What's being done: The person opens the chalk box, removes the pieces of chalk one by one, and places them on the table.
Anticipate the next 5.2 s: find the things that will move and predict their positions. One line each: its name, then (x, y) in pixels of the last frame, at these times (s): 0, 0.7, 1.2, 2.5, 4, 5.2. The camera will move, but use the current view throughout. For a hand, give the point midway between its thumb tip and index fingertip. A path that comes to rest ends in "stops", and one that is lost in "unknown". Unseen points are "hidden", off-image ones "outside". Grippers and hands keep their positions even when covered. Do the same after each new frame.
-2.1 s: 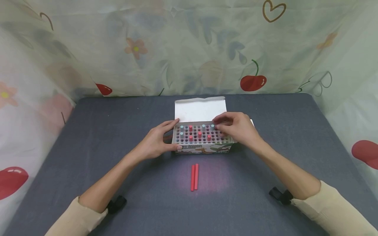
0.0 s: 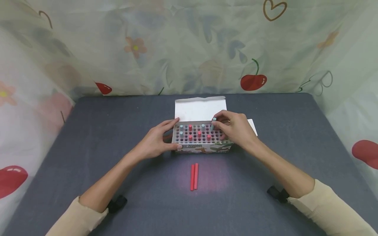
light blue chalk stick: (213, 124) (215, 122) (216, 127) (209, 154) (202, 174) (200, 176)
right hand: (212, 124) (213, 117) (214, 119) (207, 144) (201, 164) (203, 161)

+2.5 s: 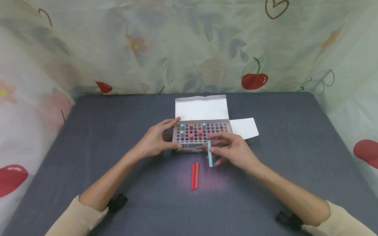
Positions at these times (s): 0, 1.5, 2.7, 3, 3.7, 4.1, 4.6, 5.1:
light blue chalk stick: (210, 153) (203, 174) stops
right hand: (208, 144) (202, 164) (204, 161) (203, 157) (208, 142) (209, 135) (210, 134) (209, 137)

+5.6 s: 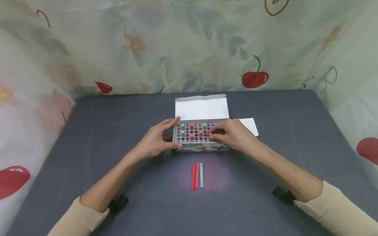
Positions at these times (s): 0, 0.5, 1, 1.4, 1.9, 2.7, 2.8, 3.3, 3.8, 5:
red chalk stick: (210, 135) (210, 133) (212, 129) (212, 128) (215, 124) (220, 136) (220, 139) (214, 155) (212, 165) (206, 175)
right hand: (208, 137) (209, 133) (210, 126) (210, 124) (213, 119) (217, 130) (217, 133) (211, 146) (209, 155) (207, 162)

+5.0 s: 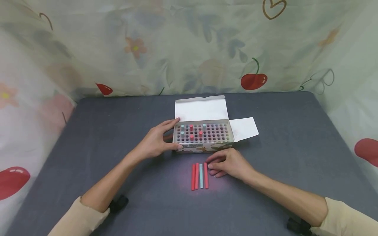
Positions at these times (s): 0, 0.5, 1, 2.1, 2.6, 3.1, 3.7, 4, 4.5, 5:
right hand: (207, 163) (206, 162) (206, 156) (208, 125) (206, 124) (202, 127) (203, 127) (205, 123) (205, 121) (207, 115)

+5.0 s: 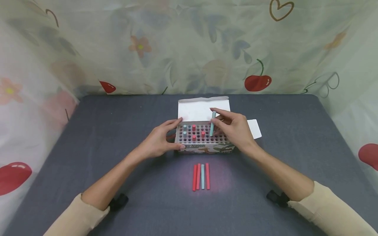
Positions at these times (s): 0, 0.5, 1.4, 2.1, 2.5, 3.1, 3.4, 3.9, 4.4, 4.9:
light blue chalk stick: (213, 124) (215, 131) (219, 154) (216, 167) (215, 170) (214, 175) stops
right hand: (210, 116) (212, 122) (215, 144) (212, 157) (212, 160) (212, 162) (212, 163) (211, 158) (211, 149) (209, 138)

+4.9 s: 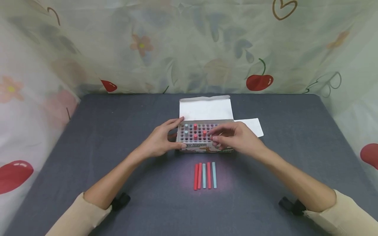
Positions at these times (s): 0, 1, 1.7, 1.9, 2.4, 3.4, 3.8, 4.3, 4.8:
red chalk stick: (205, 133) (205, 133) (204, 133) (205, 133) (205, 132) (209, 126) (213, 124) (220, 130) (221, 143)
right hand: (210, 137) (205, 132) (202, 135) (202, 135) (203, 132) (209, 121) (213, 119) (219, 120) (219, 132)

